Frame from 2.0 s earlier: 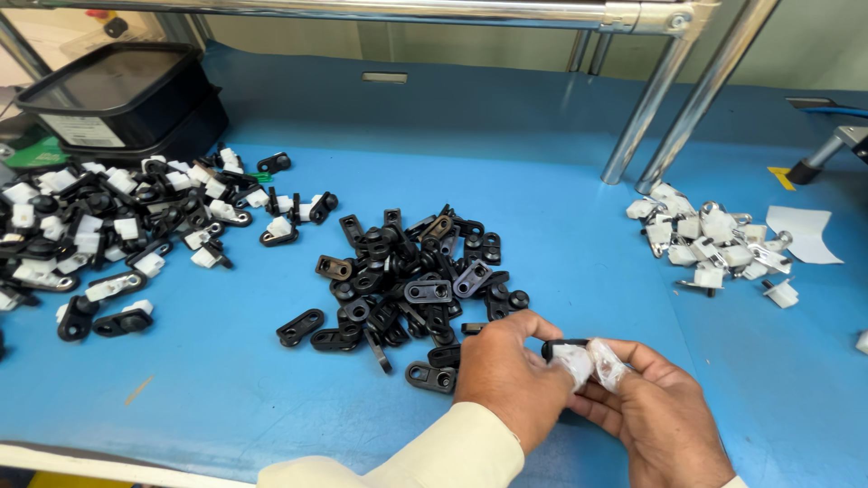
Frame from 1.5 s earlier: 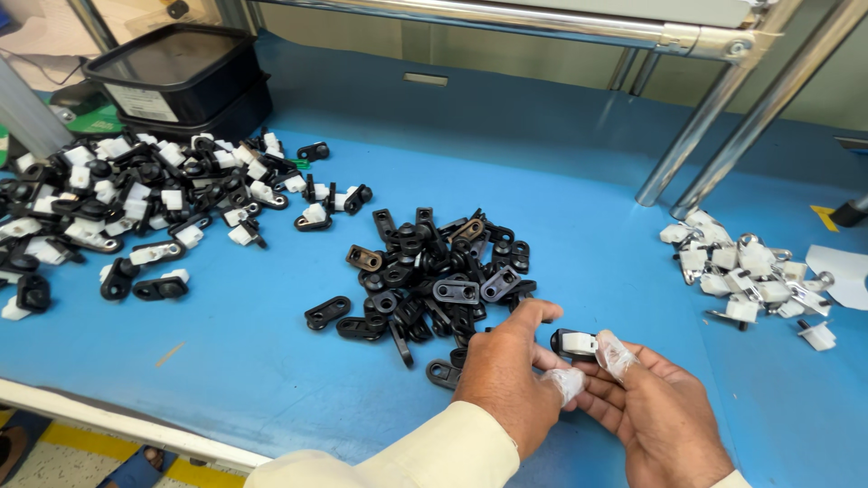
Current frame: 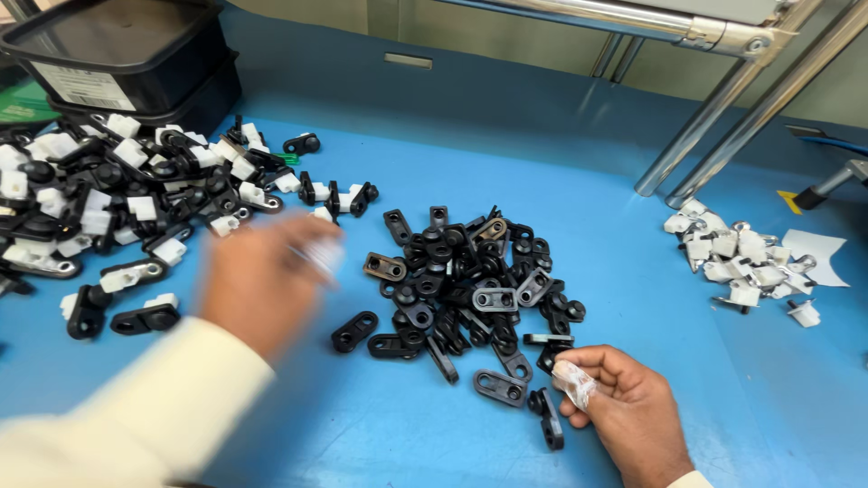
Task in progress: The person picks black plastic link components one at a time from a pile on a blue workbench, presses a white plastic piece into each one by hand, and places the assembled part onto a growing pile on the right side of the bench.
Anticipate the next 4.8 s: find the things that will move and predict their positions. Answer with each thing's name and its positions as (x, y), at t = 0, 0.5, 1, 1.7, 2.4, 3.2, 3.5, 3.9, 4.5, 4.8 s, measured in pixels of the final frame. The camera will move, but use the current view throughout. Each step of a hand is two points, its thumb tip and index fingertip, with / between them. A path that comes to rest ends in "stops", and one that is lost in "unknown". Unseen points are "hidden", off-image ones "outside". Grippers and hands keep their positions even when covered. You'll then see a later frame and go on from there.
black plastic link: (549, 418) (549, 418) (549, 418) (550, 414) (595, 376) (646, 417) (639, 422) (637, 424) (624, 401) (618, 389)
white plastic piece with metal plate: (742, 294) (741, 297) (665, 342) (675, 367) (671, 379) (657, 384) (652, 391) (640, 395) (645, 390) (648, 391)
glossy grey-black plastic link: (499, 388) (502, 388) hidden hidden (503, 413) stops
left hand: (307, 254)/(332, 231) (523, 437)/(518, 418) (563, 425)/(581, 374) (563, 437)/(551, 399) (625, 401)/(607, 375) (654, 401)/(645, 402) (644, 403)/(631, 395) (640, 395)/(628, 388) (639, 405)/(637, 389) (646, 420)/(633, 376)
right hand: (568, 376)/(558, 362) (752, 310)/(763, 310) (690, 369)/(685, 337) (715, 391)/(682, 347) (690, 403)/(690, 360) (687, 409)/(678, 366) (672, 409)/(674, 375) (663, 420)/(660, 375) (664, 405)/(654, 374) (668, 392)/(649, 372)

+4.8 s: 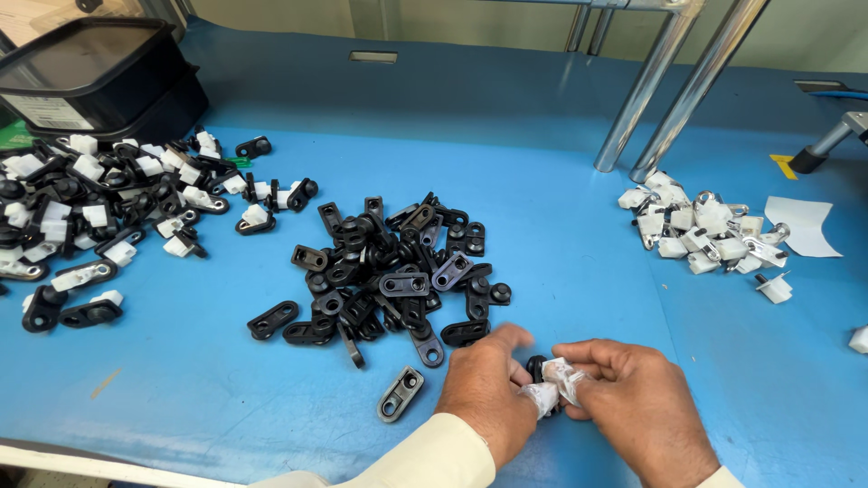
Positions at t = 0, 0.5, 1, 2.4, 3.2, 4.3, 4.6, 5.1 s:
black plastic link: (538, 371) (540, 375) (513, 365) (513, 343) (509, 329) (544, 318) (562, 325) (573, 328)
white plastic piece with metal plate: (556, 371) (553, 372) (527, 359) (519, 338) (514, 322) (547, 314) (567, 331) (583, 328)
left hand: (530, 400)/(528, 355) (534, 400)/(526, 397) (530, 397)/(502, 352) (509, 374)/(515, 327) (511, 349)/(507, 309) (549, 338)/(541, 304) (553, 360)/(557, 312) (574, 367)/(577, 300)
right hand: (571, 372)/(561, 353) (565, 362)/(553, 366) (543, 347)/(533, 350) (544, 336)/(530, 348) (573, 345)/(543, 353) (598, 353)/(576, 353) (590, 361)/(572, 353) (612, 370)/(591, 352)

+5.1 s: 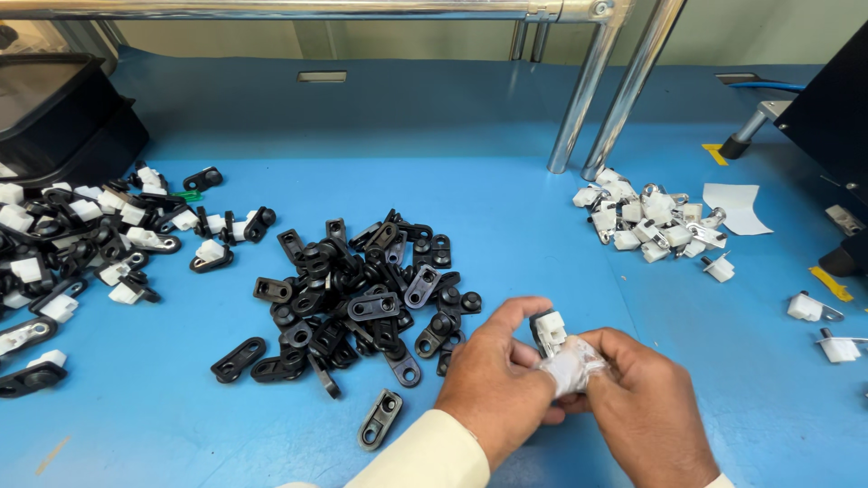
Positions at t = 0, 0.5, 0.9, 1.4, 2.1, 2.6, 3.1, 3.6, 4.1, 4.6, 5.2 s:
black plastic link: (541, 332) (530, 343) (550, 360) (540, 340) (537, 350) (545, 363) (547, 351) (548, 350) (534, 357) (544, 368) (543, 367)
white plastic piece with metal plate: (551, 331) (534, 342) (530, 345) (537, 349) (536, 360) (547, 373) (547, 362) (541, 359) (536, 366) (551, 377) (550, 376)
left hand: (546, 371)/(542, 305) (537, 368)/(541, 325) (540, 351)/(547, 327) (532, 370)/(545, 335) (530, 375)/(544, 345) (550, 375)/(545, 358) (545, 365)/(536, 355) (548, 352)/(528, 360) (527, 384)/(526, 357) (552, 390)/(536, 375) (543, 389)/(533, 373)
right hand: (583, 368)/(561, 353) (580, 379)/(567, 363) (617, 344)/(587, 357) (584, 354)/(569, 355) (583, 385)/(561, 348) (591, 358)/(576, 348) (584, 357)/(569, 362) (592, 353)/(563, 371) (581, 370)/(564, 364) (589, 346)/(570, 355) (584, 364)/(570, 361)

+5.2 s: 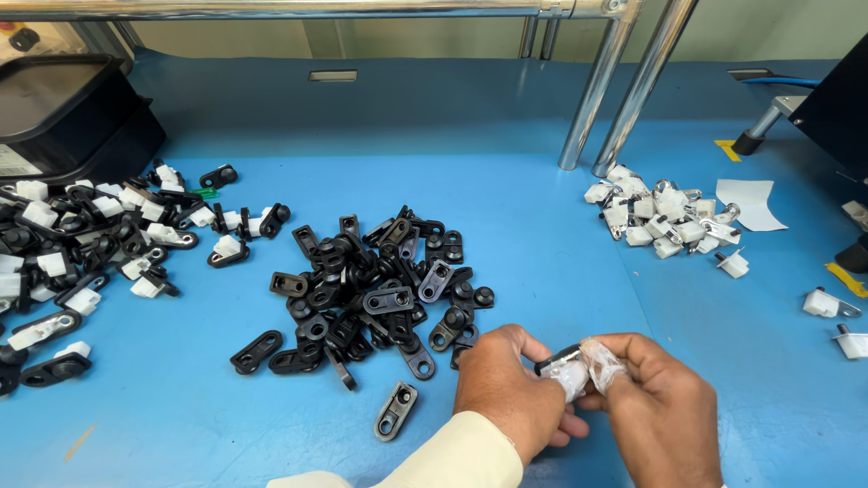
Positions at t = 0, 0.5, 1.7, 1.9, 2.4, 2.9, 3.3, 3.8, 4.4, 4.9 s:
black plastic link: (557, 359) (579, 368) (567, 347) (565, 346) (533, 329) (25, 238) hidden hidden hidden hidden
white plastic piece with metal plate: (564, 369) (574, 378) (568, 358) (565, 350) (535, 336) (27, 230) hidden hidden hidden hidden
glossy grey-black plastic link: (396, 411) (396, 411) (396, 411) (396, 411) (396, 411) (396, 411) (396, 411) (404, 395) (399, 404) (395, 411)
black plastic link: hidden hidden hidden hidden hidden (449, 328) (449, 328) (449, 328) (474, 295) (517, 364)
left hand: (557, 381)/(547, 365) (571, 374)/(549, 380) (561, 375)/(559, 359) (561, 382)/(546, 332) (518, 357)/(516, 322) (32, 260)/(8, 237) (108, 265)/(82, 243) (397, 411)/(399, 366) (457, 313)/(461, 281) (490, 372)/(493, 346)
right hand: (598, 357)/(584, 355) (609, 338)/(585, 358) (597, 340)/(582, 338) (597, 333)/(581, 331) (565, 318)/(550, 312) (504, 358)/(492, 345) (504, 364)/(496, 351) (482, 308)/(479, 273) (592, 259)/(586, 243) (640, 241)/(637, 223)

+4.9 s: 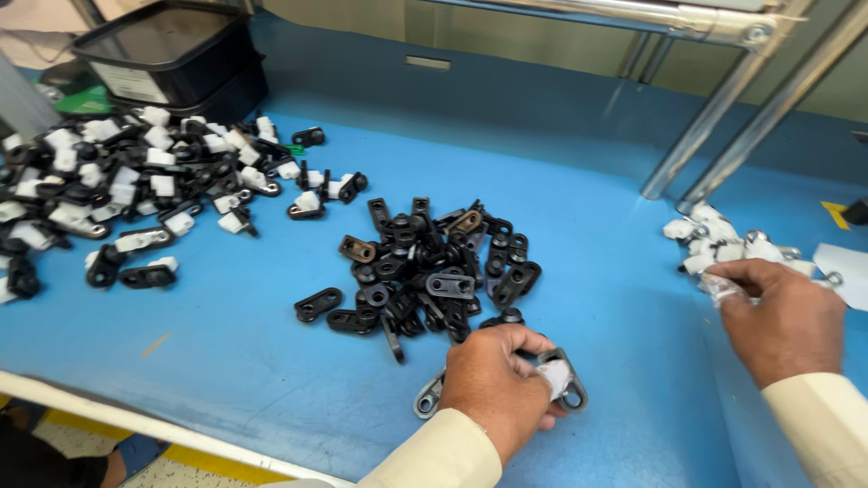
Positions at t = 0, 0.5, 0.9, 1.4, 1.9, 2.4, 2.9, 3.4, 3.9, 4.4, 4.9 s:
black plastic link: (563, 380) (570, 426) (577, 421) (573, 421) (596, 408) (595, 397) (591, 390) (587, 384) (595, 393) stops
white plastic piece with metal plate: (698, 263) (696, 273) (640, 335) (639, 326) (639, 390) (626, 396) (614, 399) (623, 391) (628, 387) (630, 387) (641, 389)
left hand: (547, 378)/(553, 353) (561, 418)/(557, 404) (571, 404)/(562, 399) (564, 406)/(556, 399) (584, 396)/(574, 402) (594, 395)/(582, 399) (593, 406)/(587, 393) (616, 420)/(600, 387) (607, 409)/(593, 386) (605, 400)/(602, 385) (625, 406)/(605, 393)
right hand: (724, 287)/(725, 267) (694, 288)/(692, 254) (650, 335)/(656, 315) (636, 338)/(646, 307) (651, 414)/(642, 374) (629, 413)/(637, 381) (613, 415)/(616, 383) (635, 400)/(617, 381) (640, 392)/(624, 374) (643, 391)/(623, 375) (632, 394)/(626, 374)

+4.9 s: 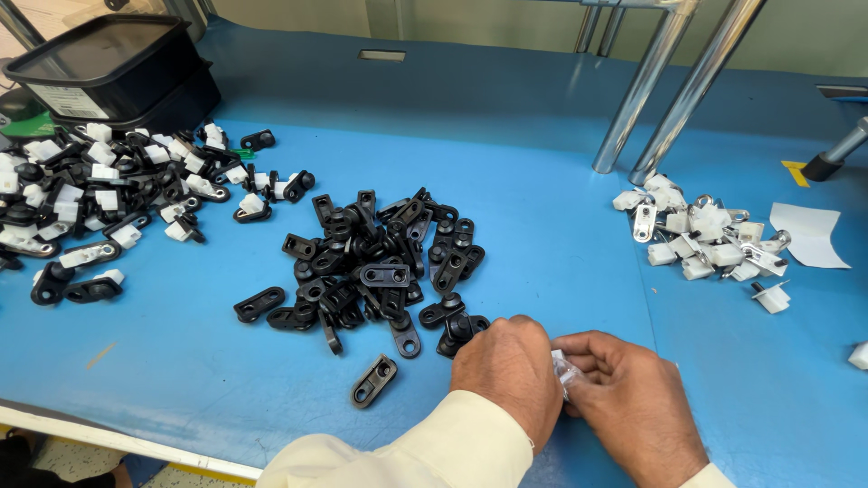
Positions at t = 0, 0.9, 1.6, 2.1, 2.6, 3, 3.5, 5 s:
black plastic link: (540, 368) (530, 360) (526, 373) (518, 364) (512, 352) (507, 369) (495, 349) (514, 333)
white plastic piece with metal plate: (560, 362) (544, 360) (540, 370) (532, 362) (516, 352) (512, 366) (496, 350) (515, 336)
left hand: (544, 380)/(525, 368) (544, 390)/(521, 382) (515, 417)/(520, 395) (522, 389)/(509, 383) (494, 382)/(505, 372) (509, 400)/(509, 388) (488, 381)/(489, 369) (487, 372)/(499, 353)
right hand: (557, 368)/(555, 349) (560, 344)/(548, 353) (567, 360)/(553, 362) (551, 352)/(543, 352) (537, 358)/(532, 373) (532, 365)/(526, 375) (549, 381)/(524, 348) (546, 352)/(541, 345)

